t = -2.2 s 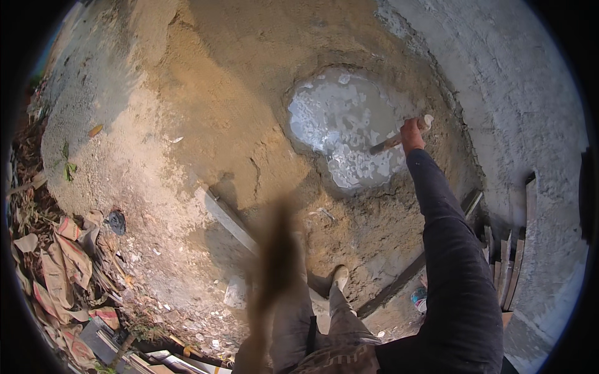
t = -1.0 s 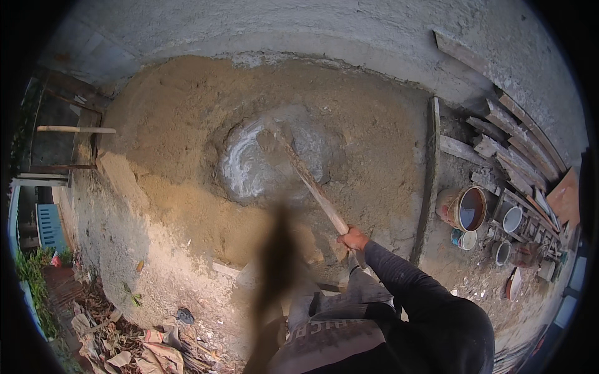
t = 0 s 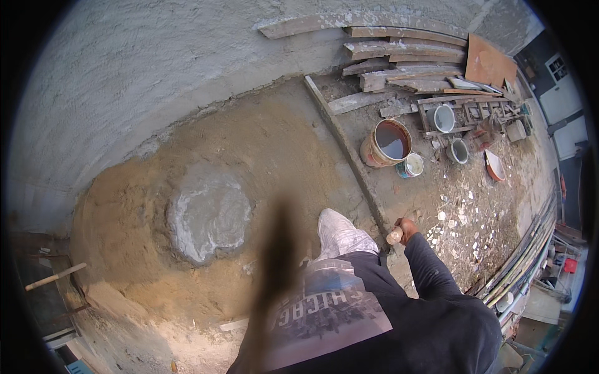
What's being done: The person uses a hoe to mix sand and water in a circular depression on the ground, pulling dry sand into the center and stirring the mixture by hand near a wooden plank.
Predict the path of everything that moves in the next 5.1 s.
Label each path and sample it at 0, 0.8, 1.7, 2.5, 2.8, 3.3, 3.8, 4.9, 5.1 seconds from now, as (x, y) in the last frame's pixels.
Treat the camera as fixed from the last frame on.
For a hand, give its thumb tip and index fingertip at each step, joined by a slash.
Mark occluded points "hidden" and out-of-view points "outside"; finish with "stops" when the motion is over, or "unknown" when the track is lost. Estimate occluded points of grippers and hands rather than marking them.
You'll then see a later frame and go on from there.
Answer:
wooden-handled hoe: (394, 237) (382, 132) (366, 108) hidden hidden hidden (142, 139) (119, 163) (127, 167)
right hand: (395, 221)/(395, 222) (402, 150)/(400, 154) (376, 108)/(377, 109) (247, 73)/(247, 74) (228, 79)/(229, 81) (192, 84)/(193, 85) (147, 113)/(151, 113) (124, 165)/(125, 162) (133, 168)/(135, 166)

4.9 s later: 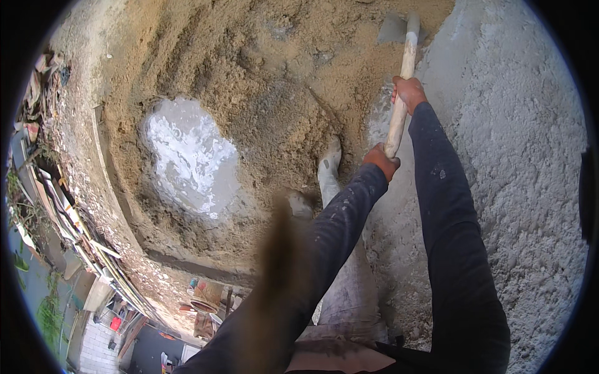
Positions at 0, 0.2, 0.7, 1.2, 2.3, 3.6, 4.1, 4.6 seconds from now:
wooden-handled hoe: (407, 70) (366, 89) (279, 210) (359, 118) (300, 201) (276, 30) (221, 132) (346, 10)
left hand: (395, 159)/(384, 150) (340, 186)/(330, 173) (234, 310)/(222, 296) (362, 218)/(357, 213) (273, 309)/(271, 297) (237, 138)/(231, 128) (222, 309)/(214, 293) (355, 80)/(352, 80)
right hand: (390, 77)/(391, 84) (350, 101)/(351, 107) (245, 233)/(253, 232) (346, 124)/(354, 129) (277, 222)/(288, 221) (257, 50)/(260, 53) (185, 193)/(199, 193) (341, 26)/(342, 30)

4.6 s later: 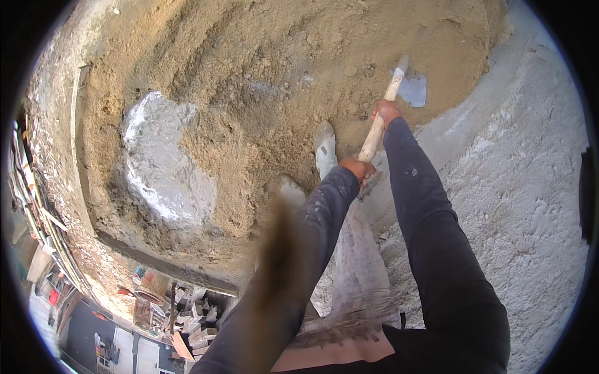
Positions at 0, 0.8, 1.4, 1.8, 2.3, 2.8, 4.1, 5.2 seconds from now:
wooden-handled hoe: (388, 98) (293, 197) (305, 163) (235, 226) (381, 9) outside (276, 49) (339, 53)
left hand: (372, 171)/(368, 166) (256, 327)/(250, 320) (297, 240)/(291, 235) (225, 348)/(222, 334) (371, 144)/(355, 137) (264, 84)/(259, 78) (288, 134)/(286, 132) (340, 136)/(336, 129)
right hand: (373, 102)/(372, 106) (250, 241)/(263, 238) (302, 161)/(306, 163) (212, 256)/(227, 251) (360, 25)/(364, 32) (271, 6)/(274, 9) (279, 59)/(282, 62) (329, 59)/(333, 63)

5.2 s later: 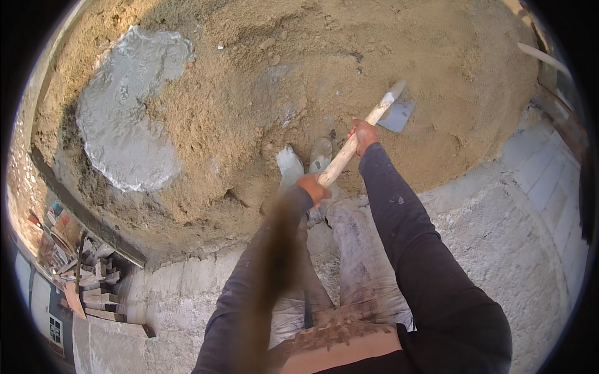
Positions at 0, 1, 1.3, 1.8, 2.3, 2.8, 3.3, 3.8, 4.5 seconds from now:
wooden-handled hoe: (366, 124) (334, 116) (318, 78) (194, 201) (385, 148) (283, 163) (208, 250) (335, 104) (226, 215)
left hand: (329, 196)/(326, 184) (304, 241)/(299, 225) (309, 167)/(303, 163) (202, 345)/(193, 336) (362, 244)/(357, 228) (254, 252)/(249, 246) (196, 367)/(187, 361) (322, 195)/(319, 185) (231, 363)/(220, 356)
right hand: (351, 118)/(352, 124) (314, 125)/(322, 128) (308, 77)/(308, 81) (169, 231)/(186, 222) (366, 151)/(367, 157) (265, 163)/(266, 167) (181, 293)/(193, 287) (319, 104)/(322, 111) (198, 273)/(214, 262)

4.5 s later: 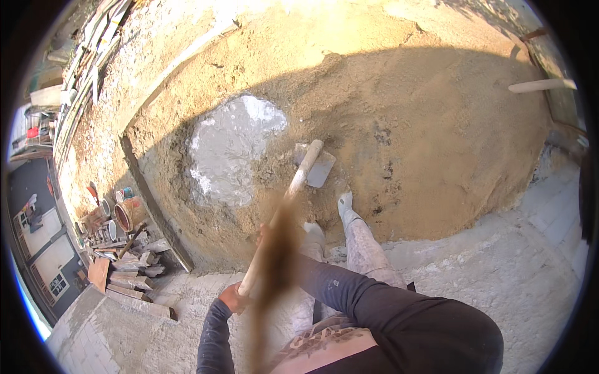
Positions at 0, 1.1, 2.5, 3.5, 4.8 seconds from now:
wooden-handled hoe: (288, 199) (411, 132) (329, 47) (348, 51) (340, 88)
left hand: (255, 301)/(249, 295) (403, 171)/(386, 158) (334, 85)/(325, 83) (381, 102)/(375, 103) (348, 161)/(342, 155)
right hand: (264, 226)/(273, 228) (410, 114)/(408, 119) (326, 53)/(329, 57) (344, 64)/(352, 63) (334, 98)/(342, 99)

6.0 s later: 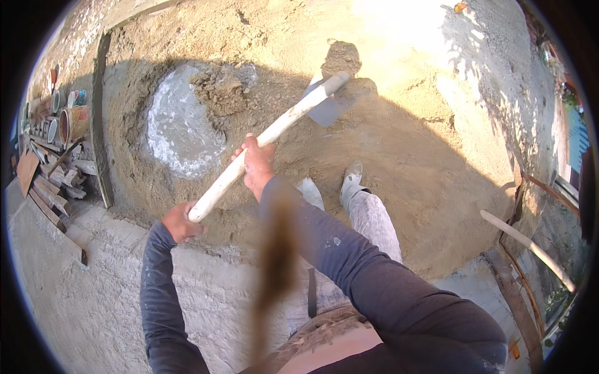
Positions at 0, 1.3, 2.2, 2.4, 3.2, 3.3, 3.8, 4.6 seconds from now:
wooden-handled hoe: (271, 134) (303, 104) (250, 162) (267, 181) (308, 174) (284, 179) (234, 212) (270, 201)
left hand: (205, 230)/(204, 210) (262, 206)/(260, 192) (223, 251)/(223, 236) (232, 274)/(230, 257) (288, 225)/(284, 218) (259, 229)/(255, 220) (193, 285)/(193, 269) (239, 245)/(238, 236)
right hand: (249, 137)/(257, 142) (283, 115)/(291, 118) (238, 166)/(249, 165) (247, 190)/(255, 189) (305, 173)/(304, 173) (280, 175)/(279, 174) (215, 215)/(222, 217) (266, 198)/(267, 198)

